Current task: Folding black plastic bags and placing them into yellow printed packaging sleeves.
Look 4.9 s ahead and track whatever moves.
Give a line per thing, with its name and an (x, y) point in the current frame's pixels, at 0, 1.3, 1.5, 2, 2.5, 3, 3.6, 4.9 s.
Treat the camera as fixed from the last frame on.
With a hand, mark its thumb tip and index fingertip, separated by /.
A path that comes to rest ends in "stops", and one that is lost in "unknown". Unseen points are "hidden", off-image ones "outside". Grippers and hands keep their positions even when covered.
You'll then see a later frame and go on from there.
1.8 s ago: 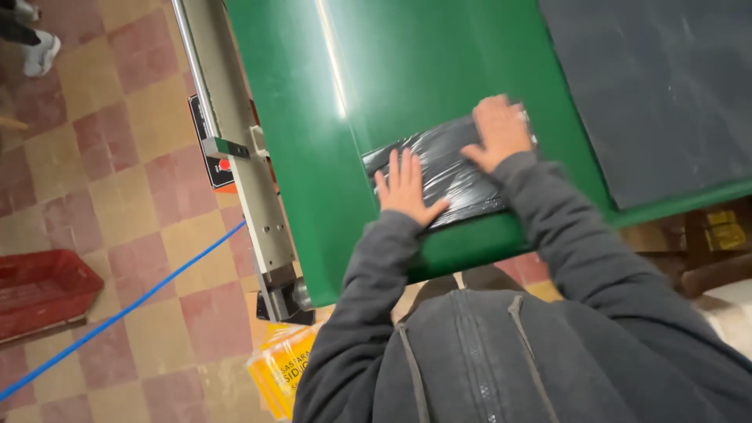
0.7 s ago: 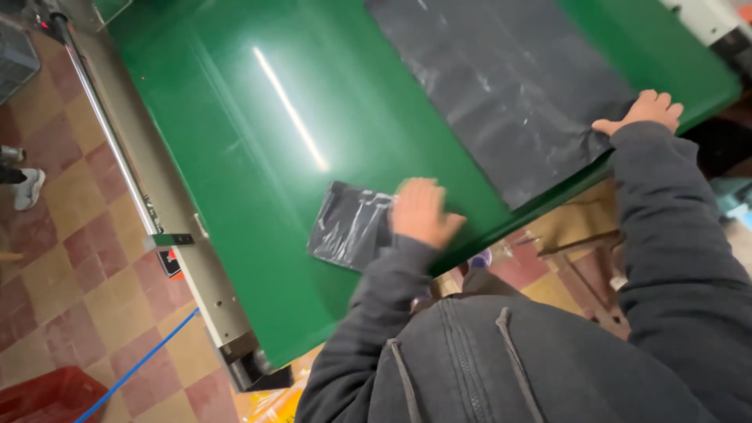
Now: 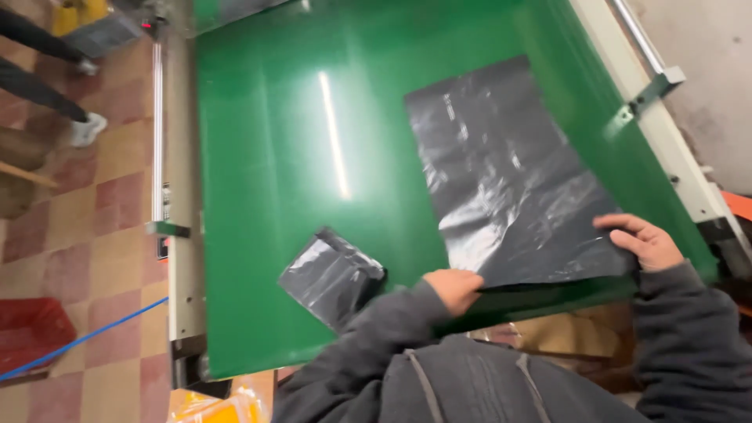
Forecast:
black plastic bag bundle: (508, 176) (461, 188) (471, 198) (472, 187) (451, 205) (462, 228) (481, 233) (477, 211)
yellow printed packaging sleeve: (217, 411) (217, 411) (217, 411) (217, 411) (217, 411) (217, 411) (217, 411) (182, 421)
left hand: (478, 295)/(475, 288) (410, 183)/(406, 190) (410, 184)/(407, 186) (396, 172)/(389, 170) (442, 244)/(424, 200) (444, 272)/(444, 263) (449, 203)/(430, 199) (225, 393)/(219, 393)
right hand: (611, 231)/(604, 218) (517, 137)/(511, 134) (545, 199)/(533, 189) (544, 224)/(538, 213) (469, 193)/(480, 160) (476, 287)/(465, 267) (516, 244)/(525, 244) (467, 223)/(485, 224)

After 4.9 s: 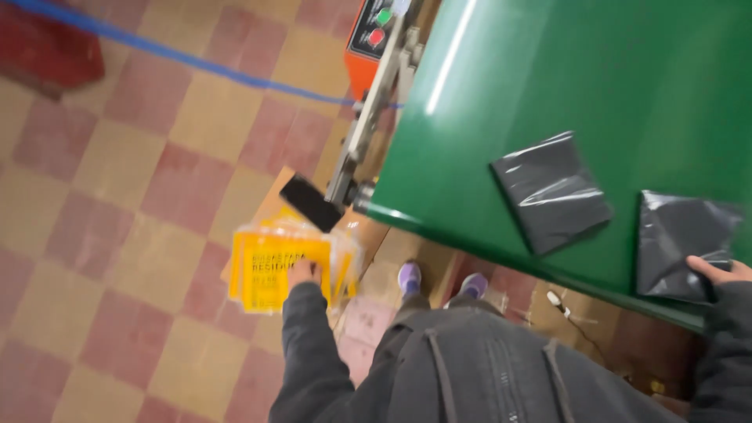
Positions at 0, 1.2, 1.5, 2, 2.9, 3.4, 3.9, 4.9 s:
black plastic bag bundle: (551, 194) (551, 194) (551, 194) (551, 194) (551, 194) (551, 194) (551, 194) (514, 166)
black plastic bag bundle: (686, 247) (692, 298) (702, 275) (663, 264) (631, 248) (641, 282) (735, 173) hidden
yellow printed packaging sleeve: (283, 271) (650, 173) (654, 149) (649, 156) (625, 174) (621, 228) (685, 167) (657, 198)
left hand: (324, 266)/(315, 262) (664, 221)/(663, 206) (682, 204)/(677, 197) (703, 230)/(709, 199) (607, 201)/(602, 192) (607, 252)/(608, 245) (665, 174)/(658, 165) (528, 120)/(523, 104)
right hand: (689, 255)/(693, 263) (724, 313)/(720, 294) (724, 293)/(724, 280) (689, 276)/(694, 261) (673, 234)/(666, 237) (682, 288)/(679, 295) outside (542, 157)/(554, 156)

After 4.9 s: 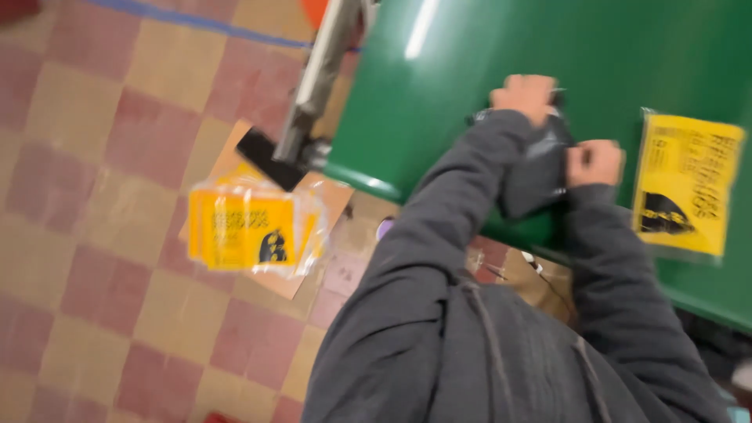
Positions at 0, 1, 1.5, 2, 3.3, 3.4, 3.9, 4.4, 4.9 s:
black plastic bag bundle: (536, 159) (527, 202) (523, 222) (531, 221) (481, 198) (480, 204) (506, 235) (615, 201) hidden
yellow printed packaging sleeve: (249, 231) (276, 200) (455, 140) (496, 114) (501, 113) (500, 124) (522, 196) (641, 186) (641, 168)
left hand: (556, 107)/(553, 87) (296, 209)/(293, 208) (493, 186)/(493, 179) (536, 165)/(530, 160) (476, 172)/(475, 166) (478, 184)/(477, 179) (514, 234)/(516, 225) (699, 176)/(711, 164) (699, 208)/(704, 201)

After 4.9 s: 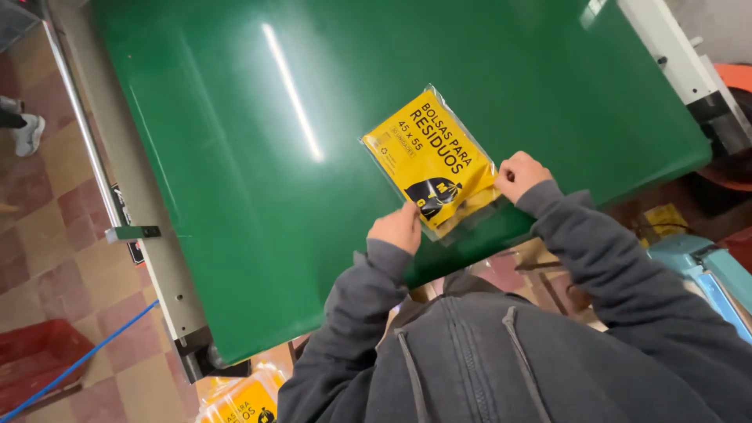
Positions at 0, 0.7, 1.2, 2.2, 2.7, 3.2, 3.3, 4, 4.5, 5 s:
yellow printed packaging sleeve: hidden hidden (476, 185) hidden hidden outside outside outside outside outside
yellow printed packaging sleeve: (431, 161) (451, 125) (447, 245) (748, 421) outside (722, 403) (721, 406) (716, 404) outside outside
left hand: (420, 214)/(418, 206) (478, 166)/(446, 129) (515, 215)/(485, 159) (614, 329)/(611, 334) (616, 334)/(613, 329) (601, 329)/(588, 330) (600, 329)/(587, 329) (595, 326)/(584, 327) (650, 379)/(634, 360) outside
right hand: (498, 176)/(504, 176) (498, 177)/(503, 174) (517, 217)/(519, 218) (706, 417)/(687, 398) (700, 418)/(691, 405) outside outside outside outside outside

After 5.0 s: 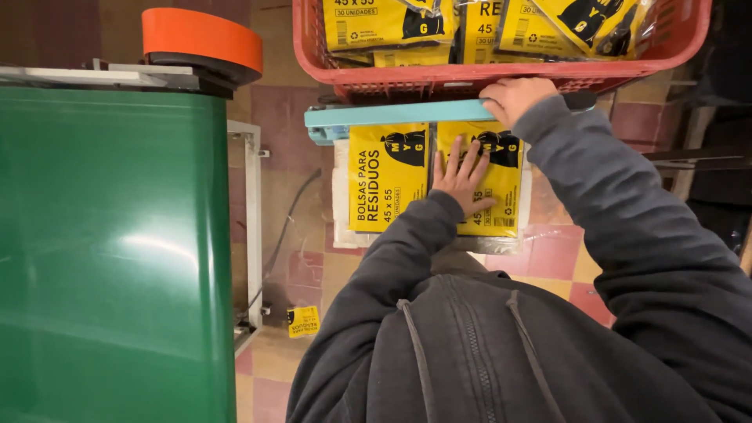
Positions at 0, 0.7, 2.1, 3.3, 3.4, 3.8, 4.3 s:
yellow printed packaging sleeve: (479, 182) (478, 182) (470, 162) (495, 144) (495, 140) (464, 165) hidden
yellow printed packaging sleeve: (388, 179) (388, 179) (388, 179) (405, 164) (401, 171) (416, 168) (410, 163)
teal heat sealer: (447, 112) (439, 106) (432, 75) (480, 53) stops
left hand: (495, 203)/(485, 153) (474, 239)/(484, 200) (428, 198)/(425, 183) (385, 139)/(373, 128) (382, 145)/(372, 130) (391, 137)/(385, 130) (397, 143)/(389, 126)
right hand: (484, 103)/(485, 95) (487, 107)/(492, 87) (490, 86)/(497, 67) (513, 141)/(544, 131) (509, 133)/(546, 121) (468, 134)/(490, 122) (438, 146)/(453, 129)

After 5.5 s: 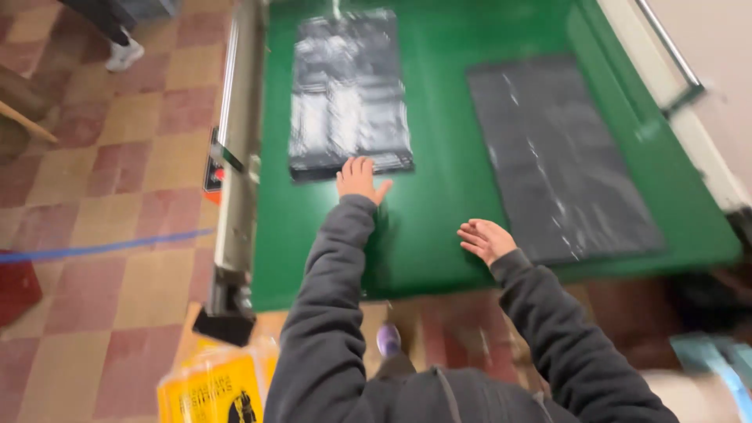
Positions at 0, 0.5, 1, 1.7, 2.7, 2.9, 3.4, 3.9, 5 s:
black plastic bag bundle: (349, 94) (328, 73) (344, 110) (388, 161) (379, 185) (393, 204) (431, 208) (449, 223) (424, 188)
black plastic bag bundle: (558, 159) (558, 159) (558, 159) (558, 159) (558, 159) (558, 159) (558, 159) (558, 159) (562, 140)
left hand: (391, 182)/(372, 160) (370, 178)/(360, 150) (322, 211)/(321, 203) (342, 189)/(338, 191) (357, 191)/(349, 172) (398, 230)/(390, 195) (391, 284)/(390, 272) (401, 221)/(389, 223) (545, 207)/(539, 202)
right hand: (484, 219)/(474, 218) (397, 130)/(408, 140) (450, 202)/(449, 202) (421, 131)/(424, 101) (405, 220)/(406, 197) (376, 211)/(383, 181) (413, 290)/(408, 248) (482, 258)/(474, 256) (669, 185)/(651, 190)

